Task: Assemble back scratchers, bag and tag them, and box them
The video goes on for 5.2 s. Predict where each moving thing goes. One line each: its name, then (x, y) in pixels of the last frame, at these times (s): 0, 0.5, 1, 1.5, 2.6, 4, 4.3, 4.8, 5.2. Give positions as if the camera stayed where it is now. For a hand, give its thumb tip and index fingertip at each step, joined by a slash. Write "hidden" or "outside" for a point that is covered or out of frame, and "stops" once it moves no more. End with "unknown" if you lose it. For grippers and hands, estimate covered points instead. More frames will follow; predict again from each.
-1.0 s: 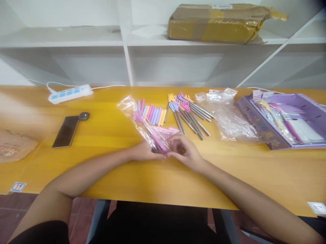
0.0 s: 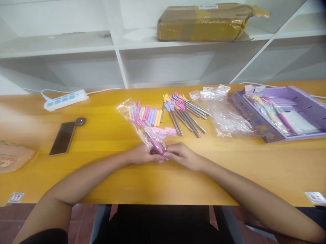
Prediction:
pink back scratcher in clear bag: (148, 134) (150, 135) (158, 134) (156, 156) (162, 182) (163, 184) (164, 184) stops
small pink label card: (171, 131) (171, 131) (171, 131) (171, 131) (171, 135) (169, 140) (171, 134) (174, 132) (171, 135)
right hand: (164, 155)/(165, 161) (164, 156)/(164, 164) (167, 158)/(165, 165) (168, 181)/(167, 186) (171, 138)/(169, 134) (172, 149)/(171, 145) (178, 141)/(171, 137) (178, 137)/(179, 132) (177, 138)/(176, 134)

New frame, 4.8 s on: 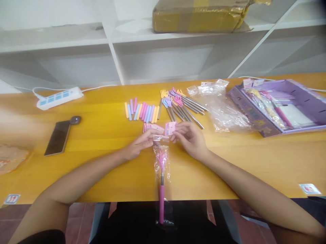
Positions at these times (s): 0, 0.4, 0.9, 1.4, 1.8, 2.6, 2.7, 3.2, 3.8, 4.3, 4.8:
small pink label card: (171, 129) (168, 131) (165, 134) (164, 138) (162, 143) stops
left hand: (153, 142)/(163, 135) (153, 146)/(162, 136) (154, 149)/(162, 133) (155, 151)/(164, 135) (156, 151)/(165, 135) (157, 153)/(165, 135) (158, 152)/(164, 133) (161, 148)/(164, 147) (161, 148)/(162, 148) (160, 147)/(160, 147) (158, 149)/(160, 147)
right hand: (175, 134)/(176, 129) (174, 135)/(173, 131) (173, 136)/(168, 132) (172, 137)/(166, 134) (171, 142)/(164, 141) (168, 142)/(167, 140) (168, 142)/(166, 141) (167, 149)/(165, 147) (161, 151)/(164, 146) (161, 150)/(161, 142) unknown

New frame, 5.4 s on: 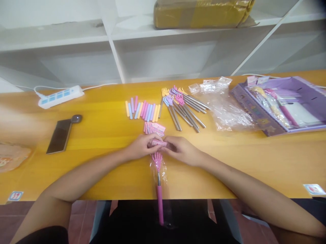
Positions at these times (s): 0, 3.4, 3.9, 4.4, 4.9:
pink back scratcher in clear bag: (159, 182) hidden hidden (290, 98) (290, 98)
left hand: (160, 148)/(162, 144) (157, 149)/(163, 143) (157, 149)/(164, 145) (158, 149)/(163, 148) (123, 112)/(122, 105)

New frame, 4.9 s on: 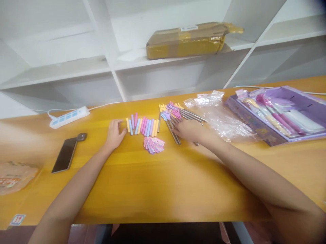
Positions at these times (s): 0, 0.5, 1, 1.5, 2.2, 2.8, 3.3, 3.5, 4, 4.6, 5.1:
yellow handle grip: (128, 125) (128, 125) (127, 125) (125, 127) (156, 152) (155, 150) (152, 148) (151, 147) (150, 147) (150, 145) (145, 141)
telescopic metal rod with yellow claw: hidden hidden hidden (182, 126) (188, 140) (192, 138) (192, 138) (192, 138) (192, 140) (187, 136) (180, 133)
left hand: (124, 128)/(124, 122) (127, 128)/(126, 125) (127, 129)/(128, 126) (124, 131)/(124, 126) (151, 154)/(157, 152) (149, 152)/(154, 152) (148, 150)/(154, 149) (147, 150)/(156, 146) (147, 150)/(156, 147) (147, 147)/(153, 143) (144, 140)/(145, 140)
right hand: (173, 129)/(180, 132) (179, 124)/(184, 124) (181, 126)/(185, 126) (177, 123)/(182, 127) (189, 130)/(189, 140) (192, 130)/(188, 138) (190, 132)/(183, 140) (189, 133)/(180, 140) (188, 135)/(178, 142) (193, 128)/(183, 135) (202, 120)/(201, 124)

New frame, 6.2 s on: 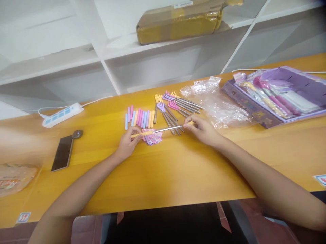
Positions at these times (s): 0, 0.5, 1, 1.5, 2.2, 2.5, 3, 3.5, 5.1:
yellow handle grip: (142, 134) (143, 136) (146, 141) (148, 142) (146, 141) (144, 135) (140, 120) (122, 109) (6, 96)
telescopic metal rod with yellow claw: (171, 128) (169, 132) (167, 138) (166, 140) (165, 139) (166, 133) (160, 116) (150, 101) (196, 37)
left hand: (142, 134)/(139, 135) (142, 136)/(140, 136) (146, 141)/(143, 140) (149, 143)/(145, 141) (147, 141)/(143, 140) (145, 136)/(141, 134) (138, 124)/(136, 126) (117, 116)/(117, 115) (7, 102)/(5, 103)
right hand: (182, 124)/(185, 126) (179, 128)/(182, 131) (174, 134)/(177, 136) (172, 137)/(175, 139) (171, 139)/(172, 135) (177, 134)/(174, 131) (172, 116)/(171, 118) (176, 92)/(173, 96) unknown

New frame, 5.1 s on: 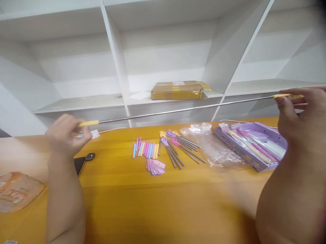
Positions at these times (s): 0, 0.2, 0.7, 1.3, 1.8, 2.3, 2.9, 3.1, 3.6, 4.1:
yellow handle grip: (87, 124) (85, 124) (87, 126) (86, 126) (136, 133) (142, 136) (141, 136) (141, 136) (142, 140) (145, 140)
telescopic metal rod with yellow claw: (188, 108) (185, 109) (179, 113) (178, 112) (165, 125) (161, 131) (159, 134) (159, 134) (157, 139) (158, 140)
left hand: (85, 127)/(85, 127) (83, 129)/(82, 129) (84, 130)/(86, 128) (85, 129)/(89, 125) (127, 136)/(136, 133) (134, 139)/(142, 135) (135, 139)/(142, 137) (135, 138)/(140, 138) (137, 142)/(144, 140) (139, 142)/(144, 141)

